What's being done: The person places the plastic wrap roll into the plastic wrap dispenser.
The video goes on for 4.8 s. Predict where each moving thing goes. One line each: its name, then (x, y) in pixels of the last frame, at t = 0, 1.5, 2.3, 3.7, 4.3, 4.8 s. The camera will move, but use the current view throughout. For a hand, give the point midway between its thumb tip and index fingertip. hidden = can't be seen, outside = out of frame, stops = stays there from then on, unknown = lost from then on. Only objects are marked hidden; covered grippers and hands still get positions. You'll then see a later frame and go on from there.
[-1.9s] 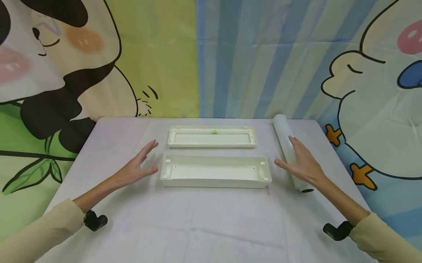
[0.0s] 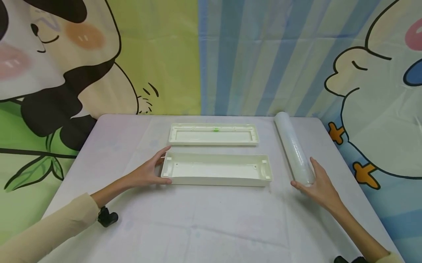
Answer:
plastic wrap roll: (293, 148) (293, 149) (293, 149) (305, 143) (313, 140) (319, 137)
right hand: (302, 171) (298, 173) (300, 172) (322, 163) (334, 156) (351, 148)

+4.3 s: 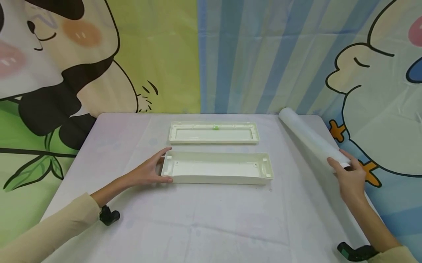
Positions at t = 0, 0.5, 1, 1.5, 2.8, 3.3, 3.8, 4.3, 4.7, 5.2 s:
plastic wrap roll: (314, 138) (321, 135) (311, 141) (302, 146) (223, 159) (218, 160) (219, 159) (218, 160) (218, 162) (217, 163)
right hand: (335, 154) (353, 146) unknown

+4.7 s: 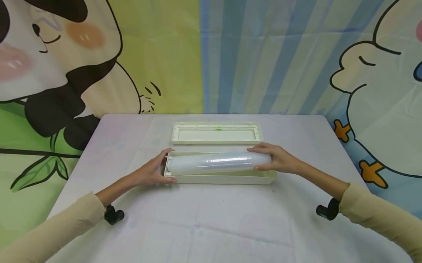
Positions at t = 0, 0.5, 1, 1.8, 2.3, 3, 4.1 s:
right hand: (250, 160) (250, 164) (249, 166) (258, 136) (253, 131) (252, 134) (266, 136)

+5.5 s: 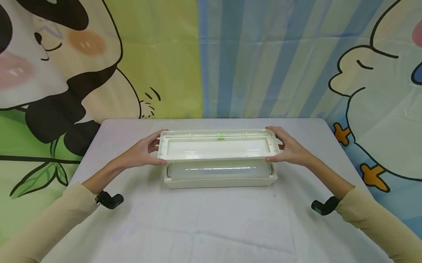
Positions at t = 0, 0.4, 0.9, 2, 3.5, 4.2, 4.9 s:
white dispenser lid: (219, 145) (219, 145) (222, 147) (221, 147) (221, 166) stops
left hand: (165, 147) (165, 146) (169, 145) (166, 147) (172, 170) stops
right hand: (264, 142) (272, 128) (265, 133) (268, 148) (263, 169) stops

